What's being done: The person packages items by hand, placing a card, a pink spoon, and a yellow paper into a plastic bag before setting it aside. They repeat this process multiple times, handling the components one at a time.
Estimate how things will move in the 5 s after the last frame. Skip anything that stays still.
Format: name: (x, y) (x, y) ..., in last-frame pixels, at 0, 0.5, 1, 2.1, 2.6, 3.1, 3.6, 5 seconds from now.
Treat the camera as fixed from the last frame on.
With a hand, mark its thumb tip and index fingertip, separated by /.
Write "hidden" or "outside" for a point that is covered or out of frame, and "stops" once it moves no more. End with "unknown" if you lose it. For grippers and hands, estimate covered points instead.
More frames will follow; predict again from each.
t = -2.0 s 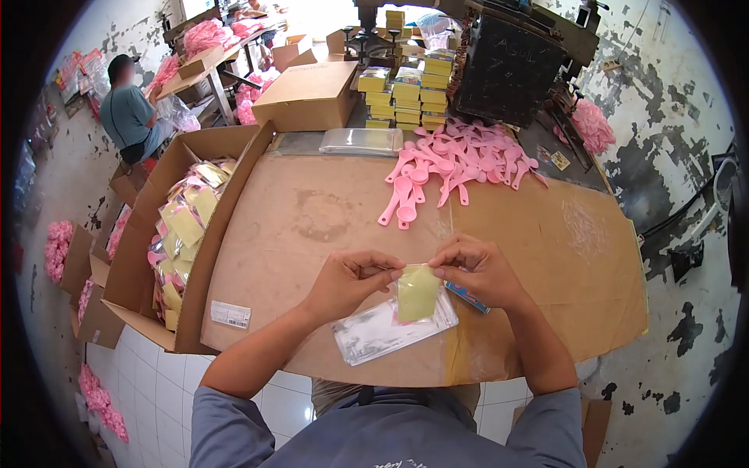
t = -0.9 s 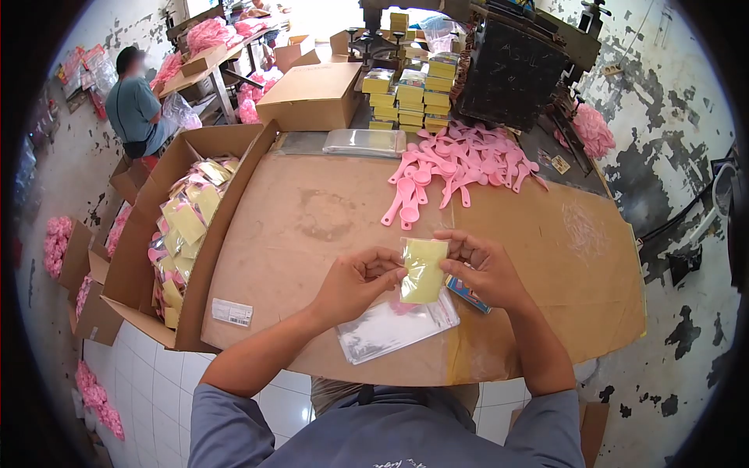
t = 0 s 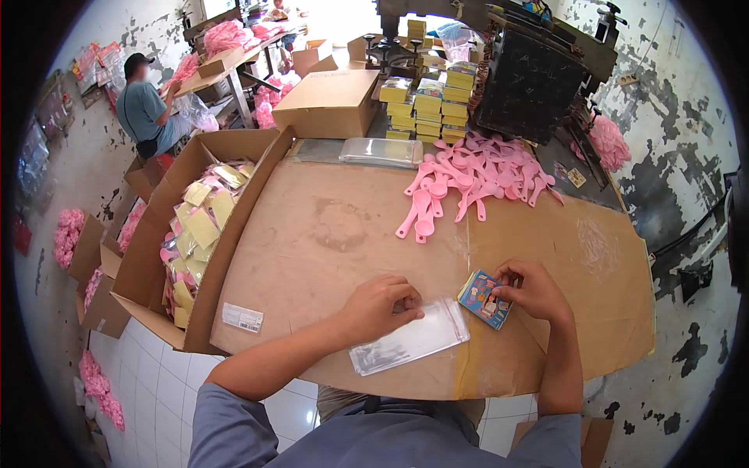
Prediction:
clear plastic bag: (410, 336) (405, 329) (406, 328) (395, 317) (395, 318) (404, 334) (402, 327) (405, 317)
blue picture card with yellow back: (486, 300) (449, 334) (465, 282) (395, 315) (396, 315) (406, 333) (401, 325) (386, 341)
pink plastic spoon: (426, 220) (426, 220) (426, 220) (426, 220) (445, 259) (446, 292) (446, 293) hidden
left hand: (421, 317)/(417, 302) (413, 295)/(411, 291) (414, 290)/(418, 266) (413, 288)/(419, 270) (412, 287)/(419, 271) (421, 305)/(434, 297) (421, 304)/(430, 292) (431, 308)/(439, 271)
right hand: (497, 294)/(498, 282) (455, 323)/(446, 319) (477, 274)/(474, 262) (447, 237)/(432, 219) (458, 256)/(444, 244) (461, 290)/(440, 270) (460, 290)/(445, 270) (454, 288)/(452, 277)

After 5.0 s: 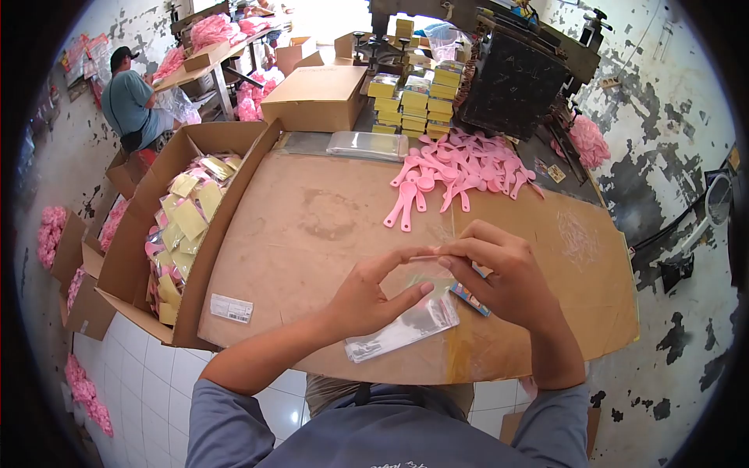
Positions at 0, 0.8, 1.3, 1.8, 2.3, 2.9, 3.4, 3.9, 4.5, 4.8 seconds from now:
clear plastic bag: (412, 284) (414, 298) (414, 314) (406, 294) (412, 294) (424, 295) (423, 301) (418, 291) hidden hidden
blue picture card with yellow back: (414, 287) (414, 305) (416, 314) (407, 296) (413, 294) (424, 295) (423, 300) (418, 290) hidden hidden
pink plastic spoon: hidden (421, 281) (419, 280) (417, 279) hidden hidden (420, 317) (416, 308) hidden hidden
left hand: (426, 287)/(433, 252) (415, 274)/(427, 258) (412, 288)/(417, 265) (399, 261)/(406, 264) (408, 272)/(409, 260) (406, 275)/(411, 266) (402, 280)/(412, 271) (402, 269)/(407, 257) (334, 203)/(335, 189) (410, 297)/(407, 282)
right hand: (449, 265)/(447, 255) (441, 254)/(438, 240) (433, 263)/(436, 250) (591, 243)/(591, 230) (470, 276)/(467, 249) (442, 272)/(435, 267) (449, 279)/(439, 274) (434, 290)/(428, 268) (481, 269)/(479, 253) (477, 280)/(478, 271)

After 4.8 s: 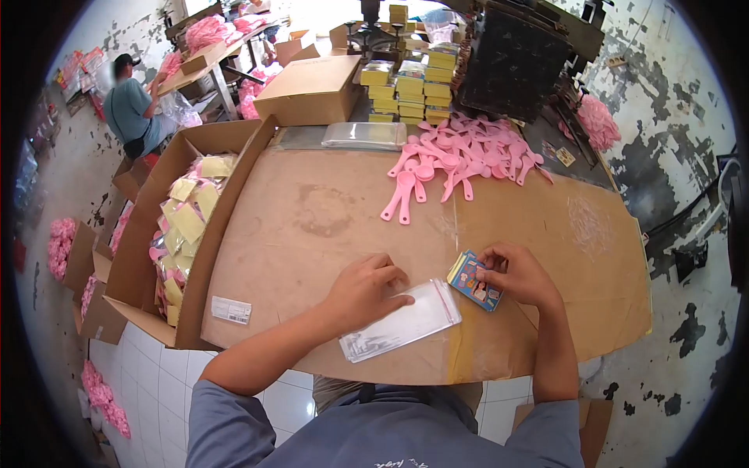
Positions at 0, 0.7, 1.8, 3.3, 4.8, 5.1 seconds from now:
clear plastic bag: (401, 321) (400, 300) (394, 312) (375, 301) (409, 297) (410, 290)
blue picture card with yellow back: (476, 280) (452, 284) (458, 270) (384, 293) hidden (417, 292)
pink plastic spoon: hidden hidden (449, 185) hidden (440, 299) (415, 305)
left hand: (407, 295)/(404, 279) (392, 279)/(394, 274) (409, 291)/(412, 292) (393, 268)/(400, 247) (407, 296)/(421, 258) (407, 293)/(421, 266)
right hand: (480, 275)/(481, 265) (456, 280)/(453, 270) (459, 265)/(459, 249) (453, 205)/(445, 201) (452, 281)/(448, 277) (441, 277)/(435, 264)

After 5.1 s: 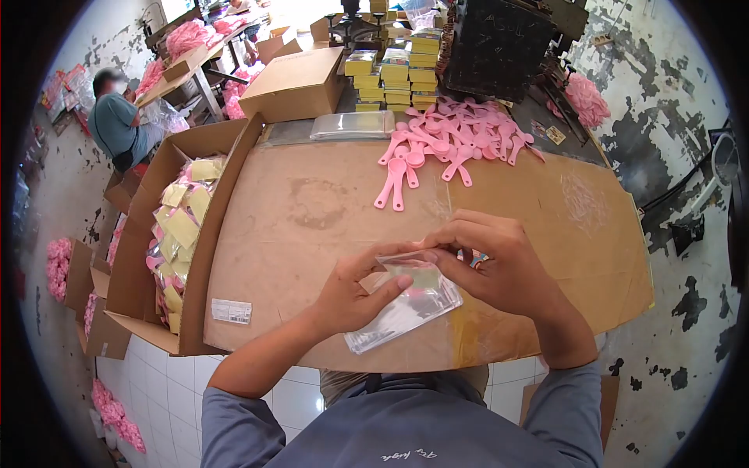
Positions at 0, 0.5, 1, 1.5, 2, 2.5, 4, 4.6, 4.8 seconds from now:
clear plastic bag: (410, 274) (401, 297) (395, 313) (396, 316) (394, 305) (399, 294) (421, 284) stops
blue picture card with yellow back: (417, 276) (401, 305) (394, 320) (397, 320) (394, 309) (398, 298) (421, 282) stops
pink plastic spoon: (415, 290) (391, 317) (372, 338) (374, 340) (379, 328) (387, 319) (416, 305) stops
left hand: (407, 279)/(418, 250) (401, 268)/(410, 248) (404, 283)/(406, 263) (414, 285)/(412, 256) (404, 272)/(405, 249) (396, 260)/(406, 253) (393, 262)/(402, 251) (398, 268)/(404, 260) (397, 265)/(399, 255)
right hand: (439, 259)/(433, 247) (433, 247)/(428, 233) (440, 227)/(446, 219) (424, 266)/(428, 253) (554, 210)/(554, 206) (545, 222)/(548, 194) (441, 257)/(434, 253) (444, 266)/(437, 260) (438, 271)/(429, 249)

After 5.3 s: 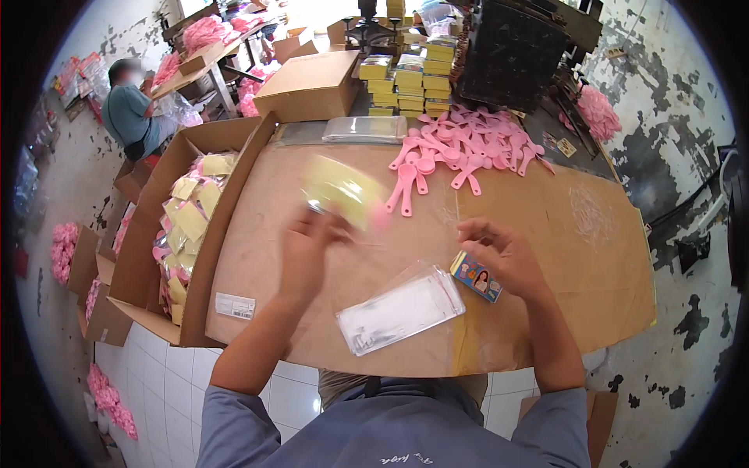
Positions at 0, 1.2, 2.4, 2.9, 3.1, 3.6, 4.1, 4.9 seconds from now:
clear plastic bag: (400, 311) (405, 298) (386, 298) (391, 300) (391, 292) (393, 301) (386, 313) (399, 300)
blue picture card with yellow back: (477, 277) (456, 260) (395, 291) (399, 295) (398, 287) (400, 298) (397, 315) (411, 301)
pink plastic spoon: hidden hidden hidden hidden (451, 196) (434, 239) (396, 316) hidden
bunch of pink plastic spoons: hidden (467, 166) (457, 157) (452, 184) (464, 186) stops
left hand: (333, 217)/(343, 208) (412, 278)/(413, 260) (404, 271)/(406, 247) (408, 279)/(414, 254) (404, 268)/(409, 241) (407, 273)/(416, 252) (407, 280)/(419, 258) (404, 276)/(411, 249)
right hand: (464, 249)/(459, 233) (460, 258)/(458, 239) (442, 161)/(440, 152) (465, 189)/(462, 179) (459, 206)/(454, 184) (432, 247)/(443, 196) (428, 274)/(416, 263) (440, 245)/(442, 231)

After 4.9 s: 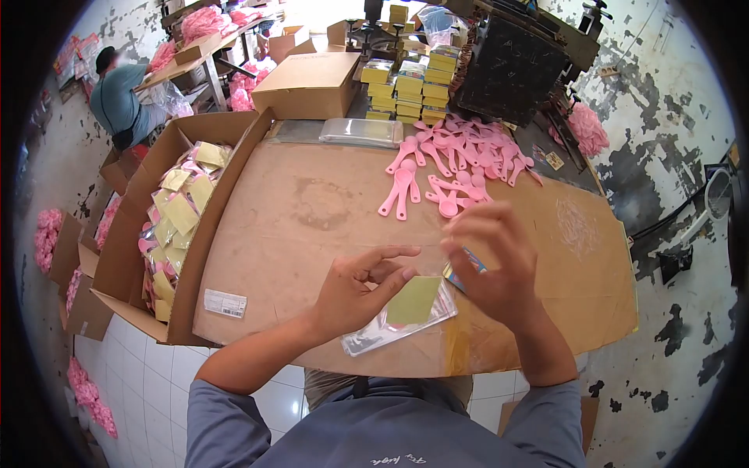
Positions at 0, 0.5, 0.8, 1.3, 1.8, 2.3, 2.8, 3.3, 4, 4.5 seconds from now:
clear plastic bag: (411, 297) (404, 306) (405, 298) (410, 296) (419, 276) (424, 292) (421, 290) (406, 250) hidden hidden
blue picture card with yellow back: (413, 301) (405, 308) (406, 302) (410, 299) (418, 288) (423, 290) (422, 289) (405, 244) hidden hidden
pink plastic spoon: hidden hidden (390, 324) (401, 317) (411, 310) (416, 315) (416, 314) (406, 281) hidden hidden
clear plastic bag: hidden hidden hidden (398, 318) (398, 318) (398, 318) (398, 318) (398, 318) (403, 307) (407, 298)
left hand: (406, 276)/(413, 251) (410, 286)/(414, 253) (402, 275)/(410, 247) (403, 262)/(405, 232) (400, 262)/(405, 244) (398, 270)/(408, 261) (400, 270)/(407, 261) (370, 246)/(377, 236) (400, 292)/(398, 276) (405, 275)/(405, 266)
right hand: (446, 247)/(450, 234) (437, 246)/(435, 240) (560, 230)/(558, 226) (544, 230)/(547, 208) (432, 276)/(423, 258) (447, 268)/(439, 263) (443, 275)/(434, 256) (455, 268)/(447, 242) (482, 267)/(484, 260) (467, 262)/(465, 252)

